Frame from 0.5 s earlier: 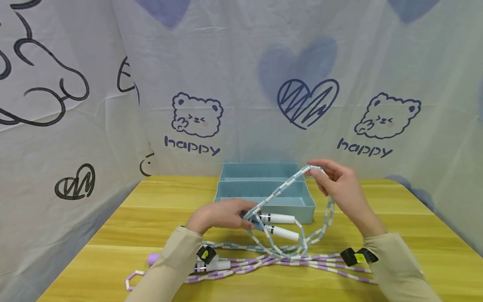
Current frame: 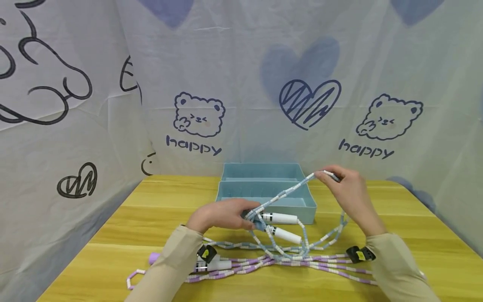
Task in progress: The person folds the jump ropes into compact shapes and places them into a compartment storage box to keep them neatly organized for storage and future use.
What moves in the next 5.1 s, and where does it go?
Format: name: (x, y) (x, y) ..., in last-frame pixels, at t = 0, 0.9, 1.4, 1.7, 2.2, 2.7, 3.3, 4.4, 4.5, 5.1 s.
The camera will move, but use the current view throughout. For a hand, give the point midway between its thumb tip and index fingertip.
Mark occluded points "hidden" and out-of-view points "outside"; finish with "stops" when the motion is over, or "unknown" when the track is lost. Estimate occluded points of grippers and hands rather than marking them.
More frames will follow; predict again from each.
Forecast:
blue and white beaded jump rope: (279, 223) (272, 203) (269, 193) (263, 189) (261, 192) (267, 198) (274, 215) (278, 225) (277, 224) (276, 221)
left hand: (258, 219) (251, 196) (251, 188) (246, 183) (249, 186) (255, 193) (263, 207) (268, 217) (266, 219) (259, 213)
right hand: (311, 173) (310, 183) (304, 206) (308, 214) (286, 237) (280, 224) (275, 184) (262, 191) (264, 190) (304, 188)

